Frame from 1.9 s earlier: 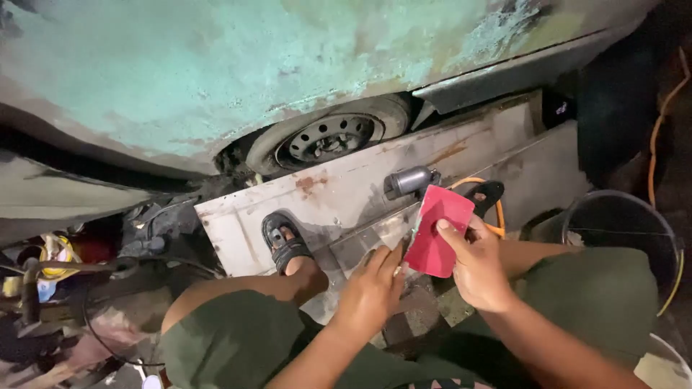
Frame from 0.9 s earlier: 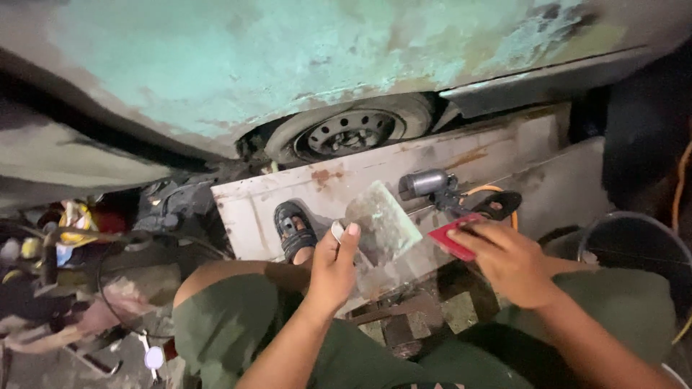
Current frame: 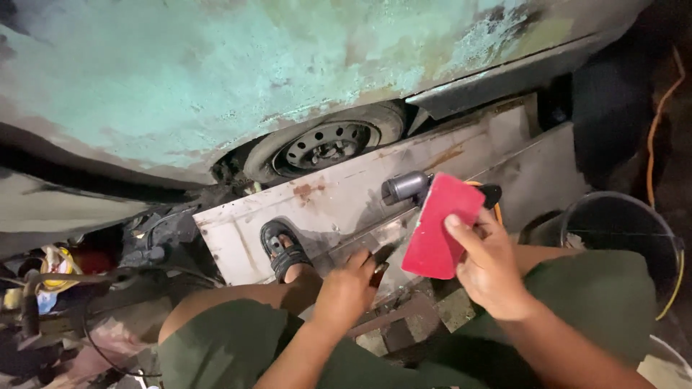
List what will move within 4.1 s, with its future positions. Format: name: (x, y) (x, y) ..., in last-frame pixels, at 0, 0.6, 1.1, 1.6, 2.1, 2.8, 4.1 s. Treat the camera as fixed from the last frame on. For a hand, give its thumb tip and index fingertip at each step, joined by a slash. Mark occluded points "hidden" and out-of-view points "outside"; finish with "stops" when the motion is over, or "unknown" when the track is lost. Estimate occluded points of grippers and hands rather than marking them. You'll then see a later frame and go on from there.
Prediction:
red plastic spreader: (441, 227) (423, 259) (421, 234) (431, 223) (423, 249) (423, 228) (424, 232)
metal putty scraper: (385, 257) (351, 243) (387, 247) (368, 251) (357, 246) (394, 245) (374, 233)
left hand: (371, 279)/(374, 264) (318, 243)/(312, 236) (382, 272)/(375, 255) (370, 257)/(366, 277) (330, 246)/(323, 241) (384, 275)/(389, 242) (377, 257)/(368, 246)
right hand: (454, 223)/(449, 206) (437, 267)/(418, 256) (428, 225)/(425, 217) (441, 220)/(436, 203) (432, 256)/(415, 248) (431, 219)/(429, 210) (422, 225)/(427, 216)

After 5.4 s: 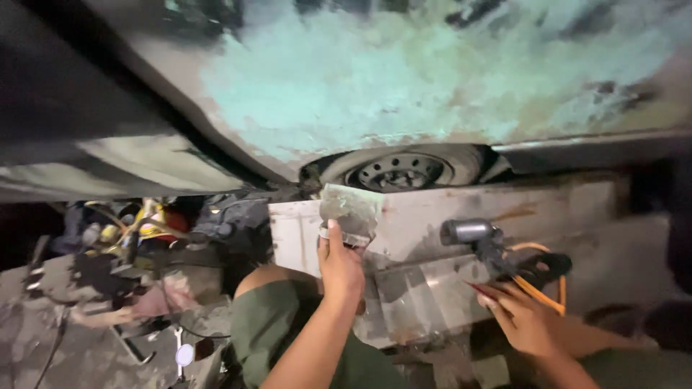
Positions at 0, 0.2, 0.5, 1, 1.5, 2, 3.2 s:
red plastic spreader: (483, 293) (482, 286) (480, 290) (440, 243) (334, 126) (345, 126) (317, 118)
metal putty scraper: (350, 214) (338, 191) (322, 123) (301, 181) (303, 213) (295, 209) (320, 169)
left hand: (331, 227)/(327, 228) (320, 195)/(329, 197) (307, 124)/(326, 128) (287, 194)/(300, 184) (294, 224)/(308, 232) (287, 223)/(304, 225) (313, 160)/(318, 180)
right hand: (490, 301)/(476, 285) (483, 293)/(473, 279) (481, 291)/(472, 283) (450, 244)/(448, 239) (334, 122)/(345, 128) (349, 124)/(357, 124) (338, 123)/(323, 112)

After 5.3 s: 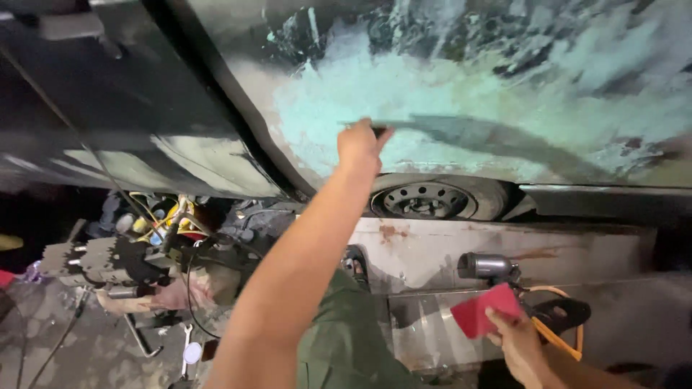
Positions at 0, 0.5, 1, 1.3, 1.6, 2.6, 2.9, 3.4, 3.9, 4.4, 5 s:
red plastic spreader: (486, 310) (495, 208) (561, 40) (566, 25) (533, 50) (512, 116) (571, 93) (510, 258) (496, 254) (471, 277) (528, 283)
metal putty scraper: (365, 126) (350, 162) (369, 62) (349, 22) (403, 46) (362, 135) (377, 109) (453, 243) (462, 255) (435, 271) (424, 259)
left hand: (364, 144)/(371, 122) (342, 162)/(344, 164) (365, 84)/(357, 84) (329, 67)/(339, 15) (382, 78)/(398, 42) (379, 143)/(370, 149) (369, 118)/(364, 125) (430, 251)/(432, 276) (466, 280)/(454, 283) (433, 271)/(418, 279) (404, 255)/(409, 267)
right hand: (490, 305)/(495, 307) (499, 212)/(507, 208) (567, 49)/(584, 39) (581, 57)/(587, 13) (509, 61)/(499, 39) (544, 121)/(541, 122) (579, 89)/(591, 81) (521, 245)/(524, 229) (507, 244)/(503, 227) (504, 295)/(486, 274) (537, 299)/(530, 283)

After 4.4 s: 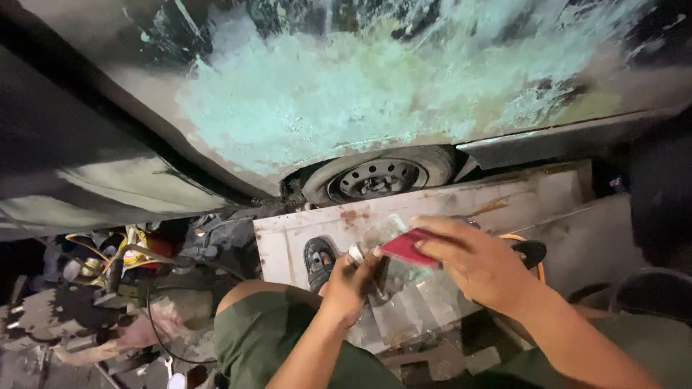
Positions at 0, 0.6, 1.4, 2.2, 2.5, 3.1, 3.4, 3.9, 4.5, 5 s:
red plastic spreader: (412, 247) (469, 240) (439, 228) (433, 238) (430, 222) (430, 260) (455, 258) (437, 245) (431, 273) (449, 253)
metal putty scraper: (381, 249) (365, 240) (392, 264) (376, 240) (395, 254) (374, 252) (369, 239) (408, 265) (392, 261) (395, 245)
left hand: (378, 249)/(366, 261) (344, 240)/(354, 251) (380, 252)/(370, 280) (378, 254)/(366, 255) (397, 270)/(385, 270) (360, 243)/(361, 258) (359, 247)/(350, 271) (416, 283)/(403, 275) (371, 252)/(366, 274) (386, 260)/(389, 267)
right hand: (446, 257)/(423, 242) (479, 253)/(470, 240) (450, 241)/(440, 233) (432, 236)/(437, 221) (426, 223)/(432, 205) (448, 264)/(427, 255) (457, 259)/(457, 245) (441, 243)/(442, 232) (443, 282)/(431, 267) (449, 253)/(454, 240)

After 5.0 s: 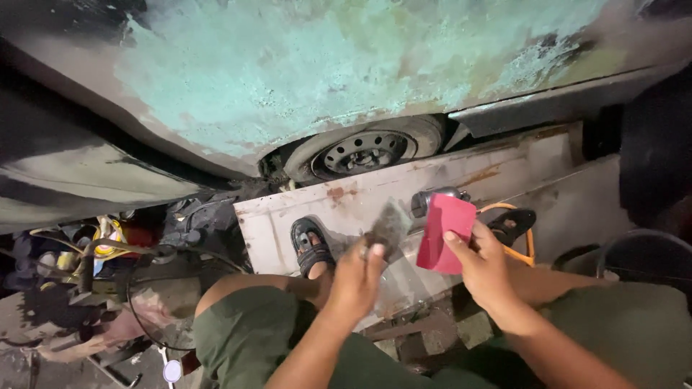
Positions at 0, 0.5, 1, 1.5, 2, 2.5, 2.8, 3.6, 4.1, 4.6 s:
red plastic spreader: (446, 233) (444, 217) (436, 247) (449, 243) (436, 246) (430, 256) (428, 258) (434, 245) (428, 254) (427, 260)
metal putty scraper: (388, 229) (406, 258) (378, 237) (386, 233) (386, 236) (384, 237) (383, 237) (393, 243) stops
left hand: (379, 247)/(383, 253) (404, 259)/(393, 280) (357, 240)/(364, 261) (369, 245)/(369, 267) (368, 240)/(370, 272) (369, 242)/(371, 274) (369, 242)/(372, 273) (383, 247)/(381, 279) (384, 243)/(383, 272) (387, 241)/(386, 270)
right hand: (446, 234)/(450, 219) (448, 221)/(444, 206) (450, 251)/(435, 244) (443, 244)/(447, 227) (436, 245)/(440, 231) (428, 253)/(435, 238) (427, 256)/(432, 240) (430, 242)/(440, 223) (425, 248)/(435, 230) (422, 256)/(427, 239)

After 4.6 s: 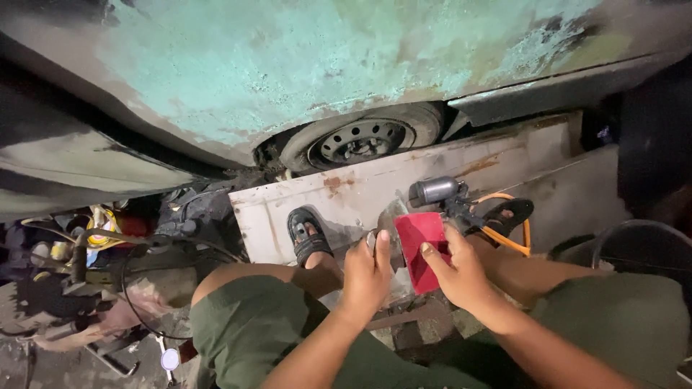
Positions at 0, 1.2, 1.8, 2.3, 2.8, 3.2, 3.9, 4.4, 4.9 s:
red plastic spreader: (424, 251) (451, 212) (448, 232) (444, 225) (488, 214) (438, 241) (447, 226) (435, 241) (466, 245)
metal putty scraper: (389, 233) (392, 228) (382, 221) (422, 240) (409, 254) (398, 246) (417, 240) (412, 254) (409, 243)
left hand: (383, 232)/(383, 261) (372, 228)/(375, 250) (355, 222)/(364, 239) (418, 266)/(418, 239) (398, 259)/(395, 270) (375, 235)/(373, 248) (414, 261)/(412, 252) (388, 242)/(384, 265) (376, 256)/(406, 231)
right hand: (418, 247)/(424, 230) (458, 226)/(460, 222) (461, 237)/(451, 228) (450, 223)/(445, 213) (495, 222)/(486, 204) (450, 256)/(440, 239) (457, 224)/(450, 216) (463, 247)/(450, 241) (469, 251)/(472, 233)

